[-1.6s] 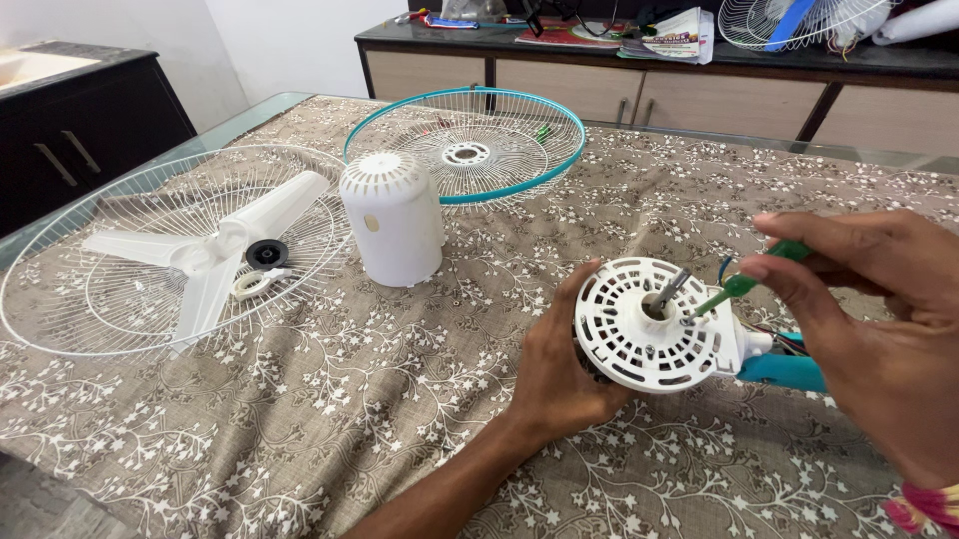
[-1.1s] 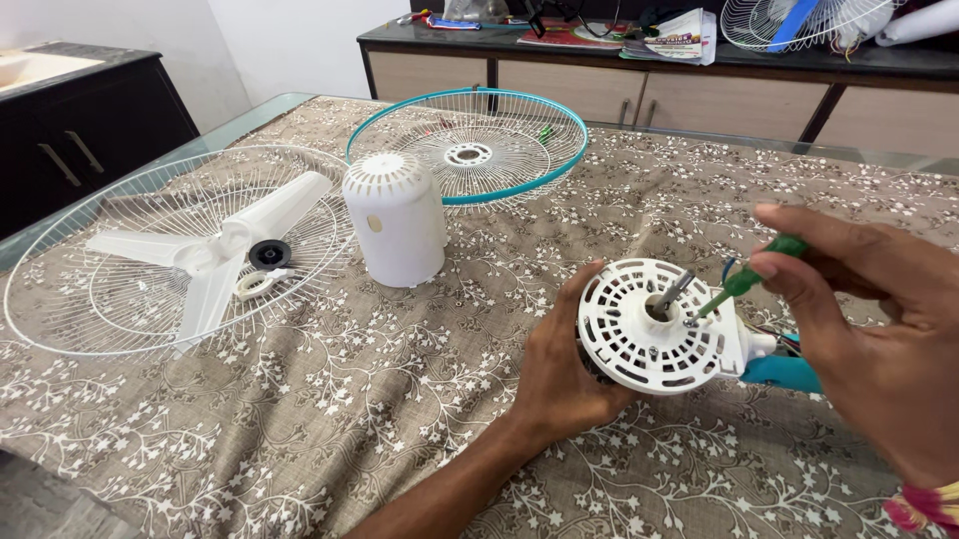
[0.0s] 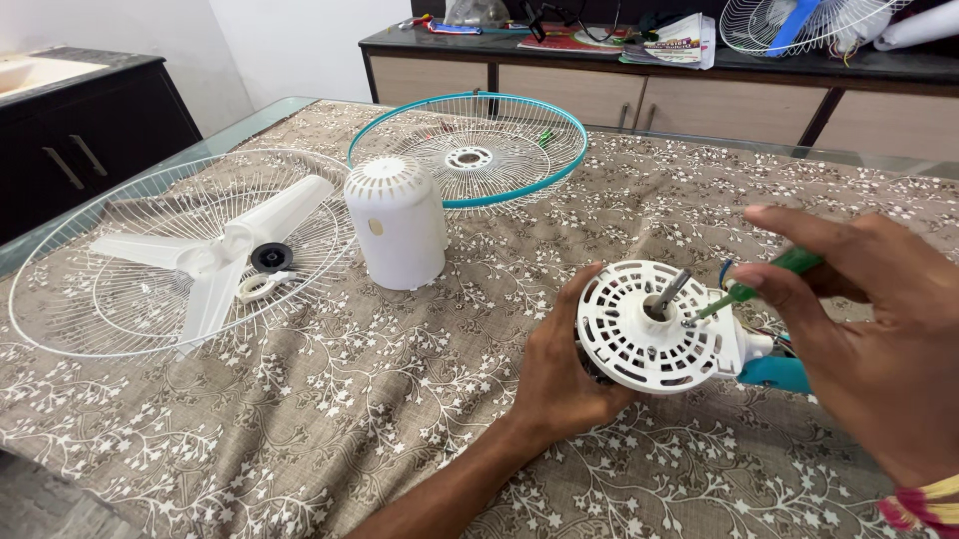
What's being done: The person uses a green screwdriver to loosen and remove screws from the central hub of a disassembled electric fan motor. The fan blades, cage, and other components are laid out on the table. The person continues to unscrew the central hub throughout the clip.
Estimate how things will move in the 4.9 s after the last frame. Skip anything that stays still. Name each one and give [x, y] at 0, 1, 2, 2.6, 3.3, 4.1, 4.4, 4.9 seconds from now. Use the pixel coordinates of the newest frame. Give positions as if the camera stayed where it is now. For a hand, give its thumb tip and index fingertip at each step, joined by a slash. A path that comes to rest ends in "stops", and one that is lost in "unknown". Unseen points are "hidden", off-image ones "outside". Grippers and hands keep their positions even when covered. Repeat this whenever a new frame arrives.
green screwdriver: [754, 284] [632, 283] hidden [486, 298] [794, 312] [720, 297] [718, 305] [709, 306]
white fan motor on teal stand: [655, 325] [632, 329] [644, 324] [653, 337] [646, 341] [648, 353] stops
small metal screw: [689, 322] hidden hidden hidden hidden [684, 348] hidden hidden
left hand: [646, 377]/[597, 264] [642, 374]/[596, 258] [627, 408]/[593, 288] [642, 378]/[596, 298] [635, 383]/[601, 295] [643, 390]/[600, 305] [646, 392]/[602, 315] [636, 383]/[593, 321]
right hand: [746, 281]/[753, 209] [576, 290]/[581, 271] [449, 268]/[455, 255] [445, 284]/[442, 280] [698, 341]/[697, 318] [662, 316]/[658, 294] [664, 321]/[658, 301] [661, 320]/[654, 303]

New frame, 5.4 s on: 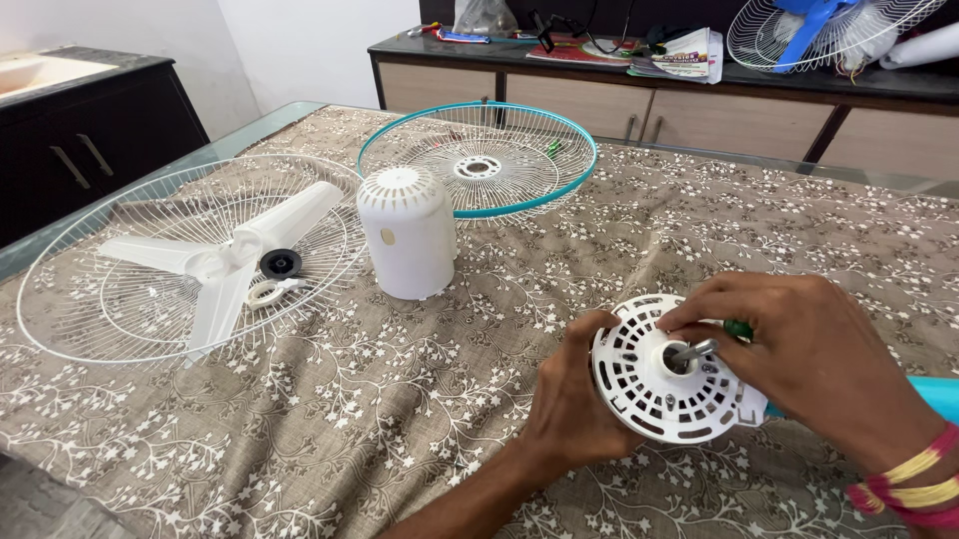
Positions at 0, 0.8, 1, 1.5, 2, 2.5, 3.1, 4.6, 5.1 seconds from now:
left hand: [657, 401]/[612, 326] [658, 404]/[615, 320] [662, 409]/[613, 327] [663, 400]/[612, 328] [668, 406]/[631, 312] [667, 406]/[630, 313] [665, 409]/[628, 323] [662, 407]/[624, 326] [662, 399]/[616, 316]
right hand: [685, 339]/[671, 322] [683, 339]/[688, 326] [687, 341]/[683, 323] [712, 336]/[681, 318] [714, 341]/[691, 319] [718, 353]/[691, 318] [732, 345]/[695, 318] [723, 342]/[689, 317] [710, 339]/[688, 314]

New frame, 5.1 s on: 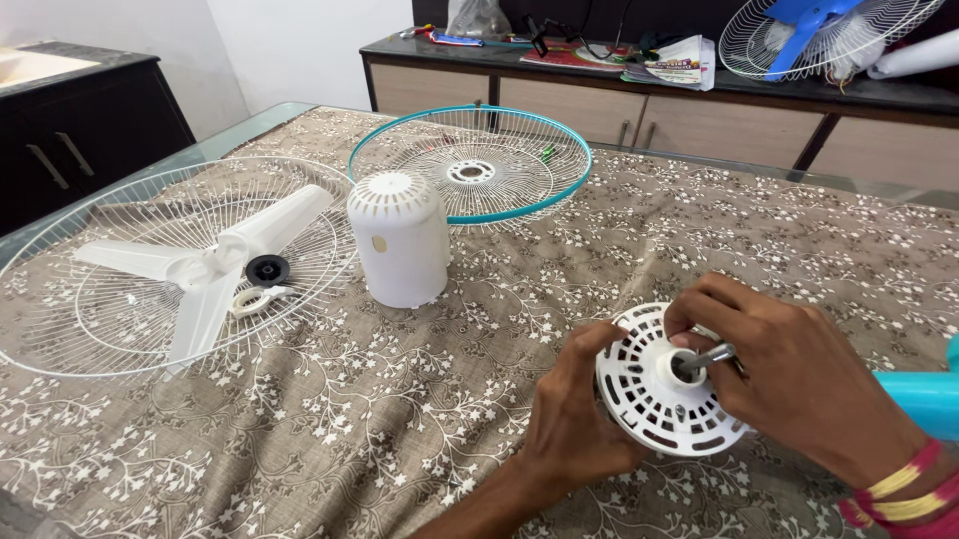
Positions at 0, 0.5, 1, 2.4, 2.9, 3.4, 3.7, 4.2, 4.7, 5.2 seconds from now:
green screwdriver: [743, 348] [747, 346] [747, 360] [762, 315] [752, 314] [736, 312] [733, 308] [722, 304] stops
left hand: [664, 420]/[617, 334] [665, 420]/[620, 333] [666, 424]/[623, 335] [678, 440]/[657, 343] [672, 438]/[661, 344] [674, 444]/[666, 347] [670, 442]/[665, 348] [667, 438]/[662, 344] [668, 441]/[664, 345] [671, 431]/[664, 340]
right hand: [714, 359]/[691, 333] [712, 354]/[690, 328] [706, 364]/[685, 338] [769, 287]/[792, 278] [751, 296]/[760, 277] [759, 298]/[728, 233] [748, 310]/[734, 249] [720, 327]/[715, 251] [706, 316]/[708, 247] [697, 318]/[706, 247]

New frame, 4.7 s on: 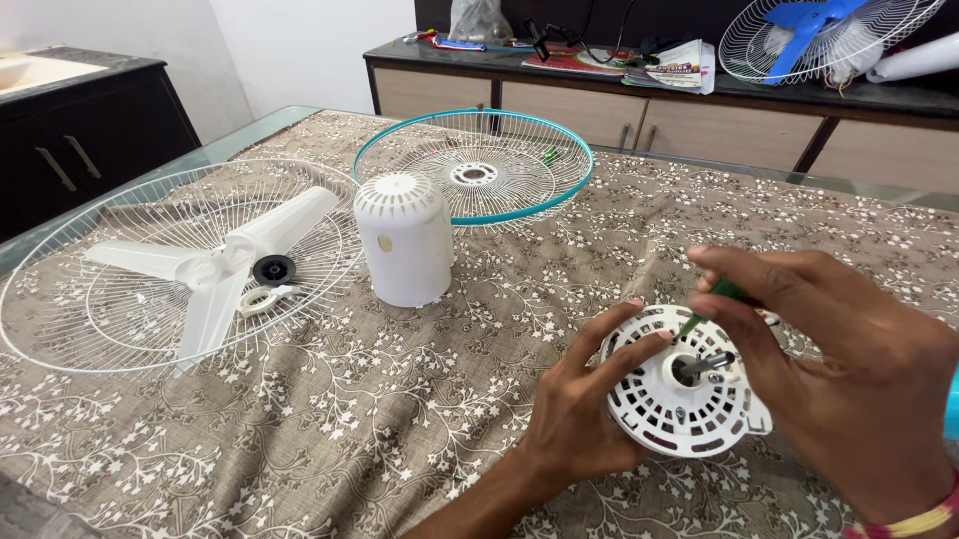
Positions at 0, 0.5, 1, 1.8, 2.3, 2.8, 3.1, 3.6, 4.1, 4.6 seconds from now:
green screwdriver: [712, 302] [708, 296] [727, 291] [724, 297] [717, 299] [716, 277] [764, 276] [739, 297] [740, 300] [736, 322]
right hand: [701, 308]/[702, 241] [692, 310]/[700, 241] [723, 302]/[717, 231] [715, 303]/[714, 239] [709, 306]/[693, 251] [692, 285]/[703, 207] [774, 268]/[763, 198] [761, 292]/[722, 255] [768, 291]/[735, 276] [750, 344]/[723, 303]

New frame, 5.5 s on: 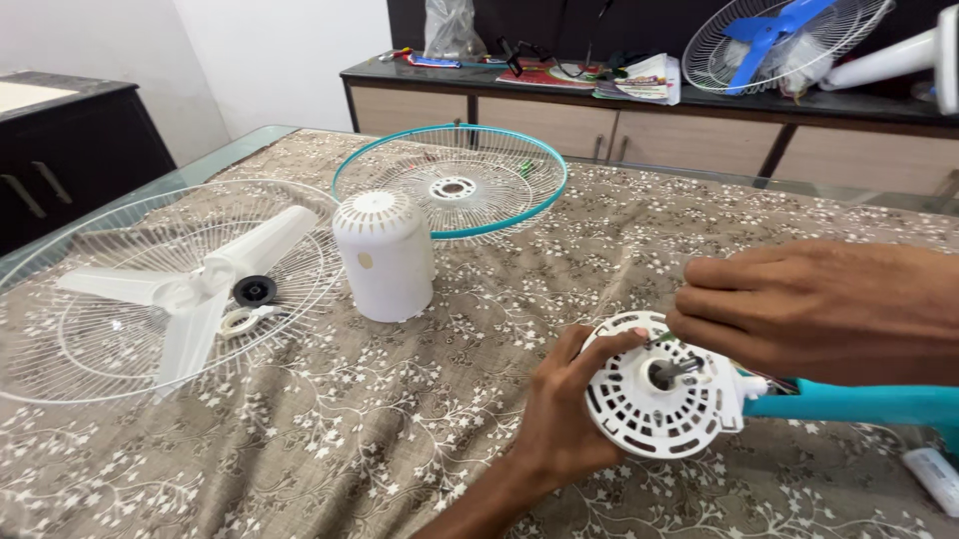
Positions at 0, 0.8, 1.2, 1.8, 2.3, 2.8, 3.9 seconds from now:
green screwdriver: [670, 335] [667, 327] [674, 329] [725, 302] [831, 305] [760, 324] [749, 330]
left hand: [653, 434]/[640, 338] [649, 421]/[638, 333] [652, 412]/[641, 330] [646, 421]/[630, 330] stops
right hand: [748, 347]/[682, 311] [758, 351]/[655, 285] [738, 340]/[700, 301] [737, 327]/[722, 296] [837, 289]/[855, 257] [764, 323]/[794, 263] [745, 338]/[774, 268]

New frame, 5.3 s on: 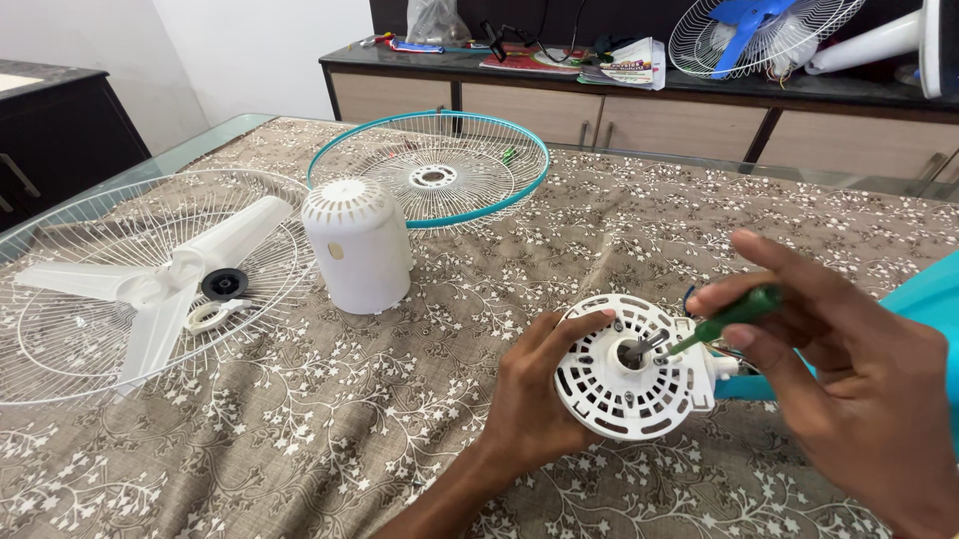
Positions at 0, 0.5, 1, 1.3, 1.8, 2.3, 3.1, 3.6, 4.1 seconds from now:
green screwdriver: [718, 325] [711, 330] [717, 335] [713, 331] [711, 328] [710, 328] [713, 336] [828, 317] [705, 370]
right hand: [736, 335]/[732, 256] [727, 344]/[713, 273] [720, 355]/[714, 285] [731, 341]/[708, 269] [730, 344]/[709, 267] [704, 356]/[695, 271] [716, 347]/[699, 263] [773, 306]/[785, 284] [659, 370]/[680, 357]

